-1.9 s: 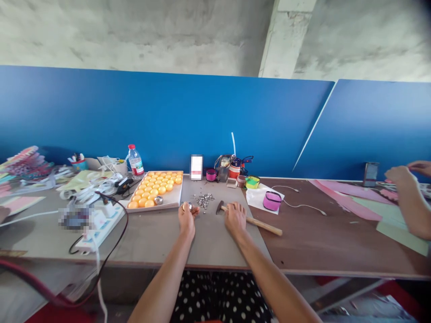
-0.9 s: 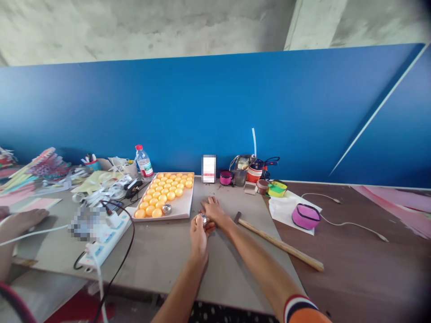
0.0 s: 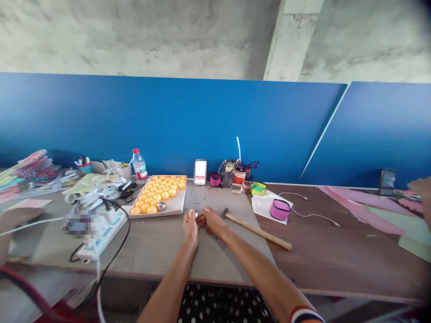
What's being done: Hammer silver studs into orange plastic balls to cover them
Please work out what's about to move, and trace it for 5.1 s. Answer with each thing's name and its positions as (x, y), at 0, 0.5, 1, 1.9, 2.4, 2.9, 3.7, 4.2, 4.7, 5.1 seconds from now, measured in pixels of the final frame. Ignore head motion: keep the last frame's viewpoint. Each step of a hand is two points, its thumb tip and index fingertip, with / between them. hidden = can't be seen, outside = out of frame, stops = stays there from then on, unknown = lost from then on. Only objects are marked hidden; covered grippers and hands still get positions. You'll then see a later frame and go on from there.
partly studded orange ball: (194, 214) (192, 214) (193, 214) (197, 214) (199, 214) (202, 215) (203, 215) (207, 215) (210, 217) (212, 218)
left hand: (194, 208)/(195, 212) (193, 209)/(195, 213) (193, 209)/(195, 212) (199, 210)/(198, 210) (201, 210)/(201, 211) (205, 212)/(206, 213) (201, 211)/(204, 209) (208, 214)/(207, 205) (211, 217)/(210, 212) (213, 217)/(213, 213)
right hand: (206, 219)/(203, 219) (204, 212)/(203, 214) (198, 209)/(197, 211) (210, 219)/(209, 219) (222, 229)/(218, 228) (222, 235)/(220, 236) (222, 217)/(222, 218) (219, 219)/(219, 221) stops

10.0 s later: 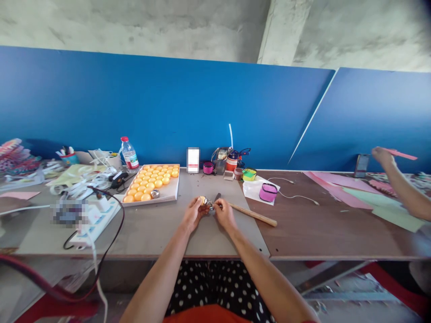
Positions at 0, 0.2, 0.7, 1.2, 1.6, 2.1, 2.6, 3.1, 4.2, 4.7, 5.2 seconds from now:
wooden-handled hammer: (245, 211) (245, 211) (245, 211) (245, 211) (245, 211) (245, 211) (245, 211) (245, 211) (231, 201) (229, 204) (227, 205)
left hand: (203, 199)/(204, 199) (203, 199)/(204, 198) (201, 198)/(201, 199) (204, 200)/(205, 196) (206, 202)/(207, 196) (207, 202)/(207, 197) (208, 203)/(208, 198) (205, 200)/(206, 197) (195, 195)/(202, 202) stops
right hand: (215, 205)/(215, 206) (214, 204)/(212, 206) (213, 206)/(211, 205) (211, 208)/(210, 207) (211, 207)/(210, 206) (212, 207)/(211, 207) (212, 207)/(214, 208) (217, 201)/(216, 205) (225, 201)/(221, 197) (220, 203)/(217, 200) (219, 203)/(215, 200)

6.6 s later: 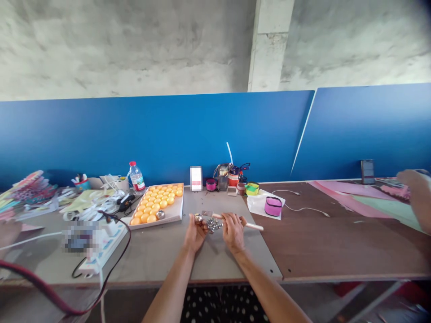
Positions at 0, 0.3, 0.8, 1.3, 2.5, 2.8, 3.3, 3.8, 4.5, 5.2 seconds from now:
left hand: (194, 213)/(202, 220) (194, 213)/(201, 221) (194, 213)/(201, 221) (195, 213)/(201, 221) (196, 214)/(203, 220) (196, 214)/(203, 220) (195, 214)/(202, 219) (195, 214)/(203, 218) (197, 214)/(199, 210) (195, 213)/(202, 218)

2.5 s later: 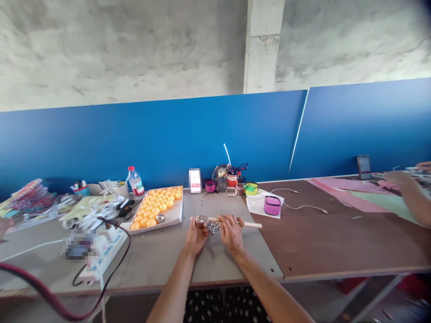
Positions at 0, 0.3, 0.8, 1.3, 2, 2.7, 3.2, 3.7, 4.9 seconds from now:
wooden-handled hammer: (231, 222) (231, 222) (230, 222) (231, 223) (234, 222) (232, 223) (239, 221) (252, 223) (252, 230)
left hand: (195, 216)/(203, 222) (195, 216)/(203, 222) (194, 216)/(202, 221) (195, 216)/(202, 221) (196, 217)/(199, 212) (194, 216)/(202, 220) (194, 216)/(200, 220) (193, 216)/(200, 219) (203, 218)/(204, 213)
right hand: (221, 222)/(217, 218) (222, 222)/(217, 218) (221, 222)/(217, 218) (221, 222)/(217, 219) (225, 220)/(221, 216) (223, 221)/(219, 218) (227, 218)/(224, 214) (237, 217)/(236, 216) (226, 222)/(221, 223)

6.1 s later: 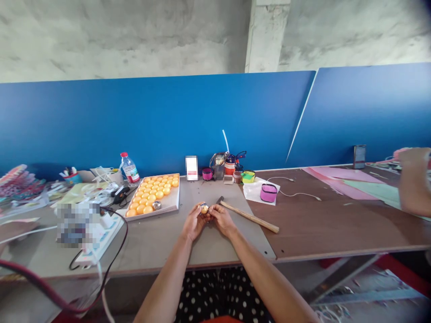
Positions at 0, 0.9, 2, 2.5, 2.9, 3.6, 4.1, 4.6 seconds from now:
left hand: (203, 207)/(205, 203) (204, 206)/(206, 204) (200, 205)/(202, 204) (205, 208)/(206, 205) (206, 208)/(207, 205) (207, 209)/(209, 206) (196, 204)/(204, 206) (192, 202)/(201, 208)
right hand: (209, 210)/(211, 211) (210, 210)/(213, 211) (214, 210)/(213, 211) (212, 210)/(212, 212) (212, 211)/(212, 213) (212, 211)/(214, 213) (227, 206)/(224, 205) (231, 210)/(232, 208)

